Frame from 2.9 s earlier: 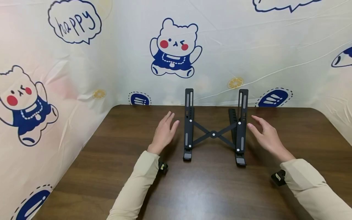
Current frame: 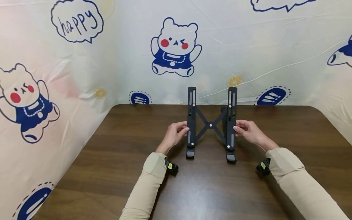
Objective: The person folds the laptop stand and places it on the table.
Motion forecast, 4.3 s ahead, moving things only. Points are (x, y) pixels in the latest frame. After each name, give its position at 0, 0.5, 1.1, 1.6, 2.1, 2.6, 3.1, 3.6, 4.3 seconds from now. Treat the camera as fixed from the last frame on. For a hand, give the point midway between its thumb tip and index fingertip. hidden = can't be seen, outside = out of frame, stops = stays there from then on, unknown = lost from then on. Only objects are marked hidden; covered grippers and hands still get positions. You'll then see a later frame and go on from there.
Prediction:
left hand: (185, 127) (187, 127) (190, 128) (191, 128) (194, 129) (194, 129) (194, 130) (191, 127) (203, 152)
right hand: (229, 127) (224, 128) (218, 129) (212, 129) (210, 130) (206, 129) (206, 129) (214, 120) (208, 87)

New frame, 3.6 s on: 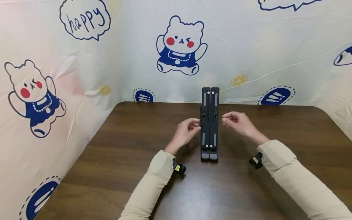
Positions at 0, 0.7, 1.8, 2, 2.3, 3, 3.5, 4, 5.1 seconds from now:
black folding laptop stand: (210, 123) (210, 123) (209, 122) (209, 123) (210, 123) (213, 124) (216, 125) (219, 126) (226, 129)
left hand: (195, 125) (207, 150) (207, 160) (208, 161) (208, 162) (204, 162) (199, 160) (195, 158) (192, 154)
right hand: (218, 119) (213, 85) (205, 89) (205, 89) (206, 89) (212, 90) (221, 92) (229, 96) (242, 102)

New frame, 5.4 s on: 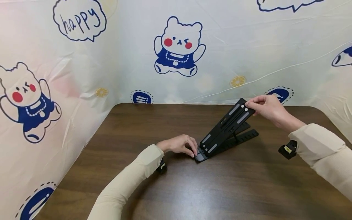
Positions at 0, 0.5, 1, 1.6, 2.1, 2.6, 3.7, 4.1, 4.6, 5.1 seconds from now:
left hand: (190, 157) (191, 156) (191, 155) (190, 153) (188, 147) (187, 143) stops
right hand: (242, 105) (240, 100) (238, 100) (240, 102) (244, 104) (245, 106) (256, 111) (254, 132) (252, 143) (253, 144)

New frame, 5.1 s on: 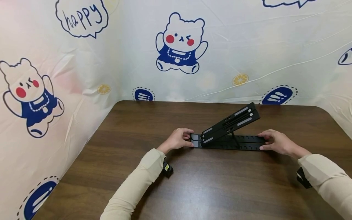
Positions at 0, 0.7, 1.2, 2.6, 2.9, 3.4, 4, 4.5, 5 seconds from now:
black folding laptop stand: (228, 130) (228, 128) (226, 129) (225, 133) (225, 133) (223, 135) (223, 136) (222, 138) (221, 139)
left hand: (189, 139) (188, 132) (188, 127) (195, 117) (196, 116) (199, 115) (202, 114) (205, 114) (207, 114)
right hand: (254, 143) (254, 146) (253, 151) (247, 165) (245, 167) (241, 171) (235, 172) (231, 172) (228, 173)

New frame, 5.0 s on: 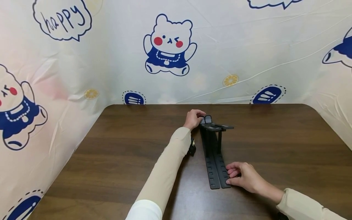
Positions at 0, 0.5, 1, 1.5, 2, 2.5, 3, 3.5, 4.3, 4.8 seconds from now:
black folding laptop stand: (213, 141) (213, 141) (211, 141) (211, 141) (211, 141) (211, 141) (211, 141) (211, 139) (210, 134) (210, 131)
left hand: (199, 116) (199, 117) (200, 116) (196, 113) (192, 125) (200, 140) (201, 144) (200, 140) (199, 130) (199, 126)
right hand: (221, 176) (218, 176) (217, 175) (221, 159) (218, 143) (215, 145) (214, 147) (214, 145) (211, 136) (211, 132)

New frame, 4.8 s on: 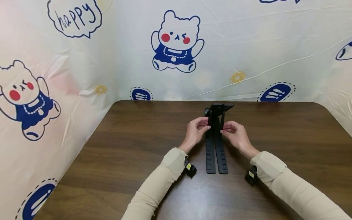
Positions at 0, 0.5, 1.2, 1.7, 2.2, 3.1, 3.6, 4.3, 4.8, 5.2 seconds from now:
left hand: (205, 123) (203, 120) (202, 114) (202, 114) (203, 112) (203, 115) (203, 118) (202, 123) (202, 127) (202, 129)
right hand: (217, 129) (218, 121) (217, 116) (216, 115) (217, 114) (217, 116) (219, 119) (219, 124) (219, 127) (218, 130)

